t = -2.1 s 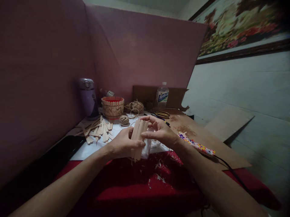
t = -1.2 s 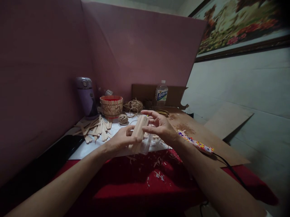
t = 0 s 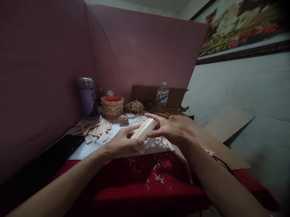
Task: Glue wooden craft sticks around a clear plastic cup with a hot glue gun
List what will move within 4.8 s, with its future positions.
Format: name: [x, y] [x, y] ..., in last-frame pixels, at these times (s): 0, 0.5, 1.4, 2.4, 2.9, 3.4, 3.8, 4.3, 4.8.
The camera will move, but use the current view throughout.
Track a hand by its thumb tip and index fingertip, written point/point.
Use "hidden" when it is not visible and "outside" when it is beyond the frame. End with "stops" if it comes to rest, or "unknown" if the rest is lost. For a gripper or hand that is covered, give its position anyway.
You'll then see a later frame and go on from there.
clear plastic cup with craft sticks glued on: [145, 134] [144, 134] [146, 134] [142, 130] [144, 130] [143, 130] [143, 130] [143, 129] [146, 126]
left hand: [145, 142]/[147, 127] [144, 142]/[146, 126] [145, 141]/[145, 125] [140, 133]/[138, 122] [139, 129]/[140, 123] [138, 128]/[140, 122] [141, 132]/[141, 122] [141, 130]/[140, 123] [136, 126]/[140, 120]
right hand: [146, 136]/[144, 114] [144, 138]/[143, 115] [145, 138]/[144, 116] [142, 131]/[148, 111] [143, 131]/[148, 110] [143, 132]/[148, 111] [143, 130]/[149, 111] [144, 127]/[149, 111] [151, 121]/[154, 109]

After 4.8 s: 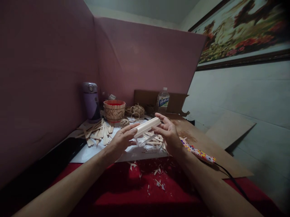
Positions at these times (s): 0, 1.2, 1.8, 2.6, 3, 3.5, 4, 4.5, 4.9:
clear plastic cup with craft sticks glued on: [147, 131] [147, 131] [147, 132] [136, 134] [134, 135] [134, 135] [137, 136] [137, 135] [131, 128]
left hand: [137, 130]/[142, 124] [144, 138]/[143, 126] [143, 140]/[142, 128] [142, 143]/[135, 129] [140, 141]/[132, 129] [138, 138]/[130, 122] [139, 142]/[136, 128] [142, 141]/[137, 130] [136, 128]/[132, 128]
right hand: [152, 126]/[155, 114] [155, 124]/[156, 115] [152, 126]/[154, 111] [148, 131]/[146, 126] [153, 141]/[147, 141] [151, 140]/[146, 141] stops

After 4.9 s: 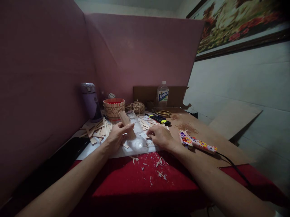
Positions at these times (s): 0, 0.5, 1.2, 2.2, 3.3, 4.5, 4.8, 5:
clear plastic cup with craft sticks glued on: [130, 125] [131, 124] [130, 123] [131, 125] [136, 131] [131, 123] [130, 123] [134, 126]
floral-patterned hot glue gun: [195, 142] [195, 142] [195, 142] [195, 142] [195, 142] [188, 138] [197, 126] [172, 138]
left hand: [135, 124]/[132, 124] [131, 121]/[131, 124] [125, 116]/[132, 116] [135, 127]/[129, 118] [141, 137]/[135, 127] [134, 123]/[132, 121] [129, 120]/[133, 122] [129, 120]/[138, 125]
right hand: [151, 135]/[147, 136] [151, 135]/[147, 136] [151, 135]/[147, 136] [150, 135]/[147, 136] [150, 135]/[147, 136] [198, 144]/[190, 135] [192, 137]/[199, 145] [170, 150]/[188, 164]

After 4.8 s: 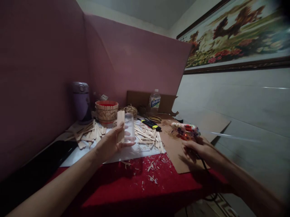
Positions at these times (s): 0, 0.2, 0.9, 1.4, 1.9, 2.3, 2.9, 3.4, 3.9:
clear plastic cup with craft sticks glued on: [126, 127] [129, 131] [129, 132] [130, 133] [131, 133] stops
floral-patterned hot glue gun: [187, 133] [169, 143] [146, 147] [146, 146] [147, 147] stops
left hand: [125, 124]/[128, 127] [125, 124]/[133, 130] [127, 125]/[136, 137] [128, 126]/[135, 134] [129, 126]/[136, 134] stops
right hand: [182, 142]/[187, 150] [164, 154]/[179, 167] [141, 159]/[148, 164] [140, 158]/[147, 161] [141, 159]/[150, 163] [141, 157]/[148, 162] [143, 156]/[155, 171] [143, 159]/[147, 165] [143, 158]/[152, 164]

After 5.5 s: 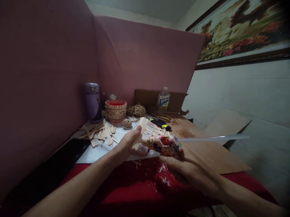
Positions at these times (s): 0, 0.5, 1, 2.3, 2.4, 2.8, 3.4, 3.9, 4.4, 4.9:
floral-patterned hot glue gun: [165, 145] [165, 144] [166, 143] [170, 140] [169, 140] [170, 139] [171, 137] [171, 136] [172, 135] [172, 134]
right hand: [158, 156]/[171, 167] [158, 154]/[172, 166] [160, 152]/[173, 170] [162, 148]/[178, 164] [163, 147]/[179, 165] [164, 147]/[178, 162] [165, 143]/[181, 161] [165, 143]/[181, 162] [165, 141]/[182, 162] [166, 140]/[182, 161]

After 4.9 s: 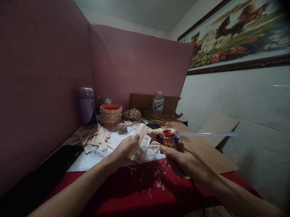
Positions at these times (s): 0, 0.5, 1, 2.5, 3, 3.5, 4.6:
clear plastic cup with craft sticks glued on: [141, 143] [141, 143] [141, 144] [141, 144] [140, 143] [136, 138] [134, 136]
floral-patterned hot glue gun: [165, 138] [166, 137] [167, 136] [168, 135] [173, 131] [183, 139] [189, 147]
left hand: [139, 135]/[142, 142] [140, 134]/[142, 142] [139, 135]/[141, 144] [139, 136]/[141, 143] [138, 134]/[139, 143] [134, 129]/[139, 139] [133, 126]/[137, 136]
right hand: [159, 144]/[175, 164] [160, 143]/[175, 162] [161, 141]/[176, 163] [162, 141]/[177, 161] [166, 139]/[179, 163] [184, 142]/[180, 140] [151, 142]/[150, 142]

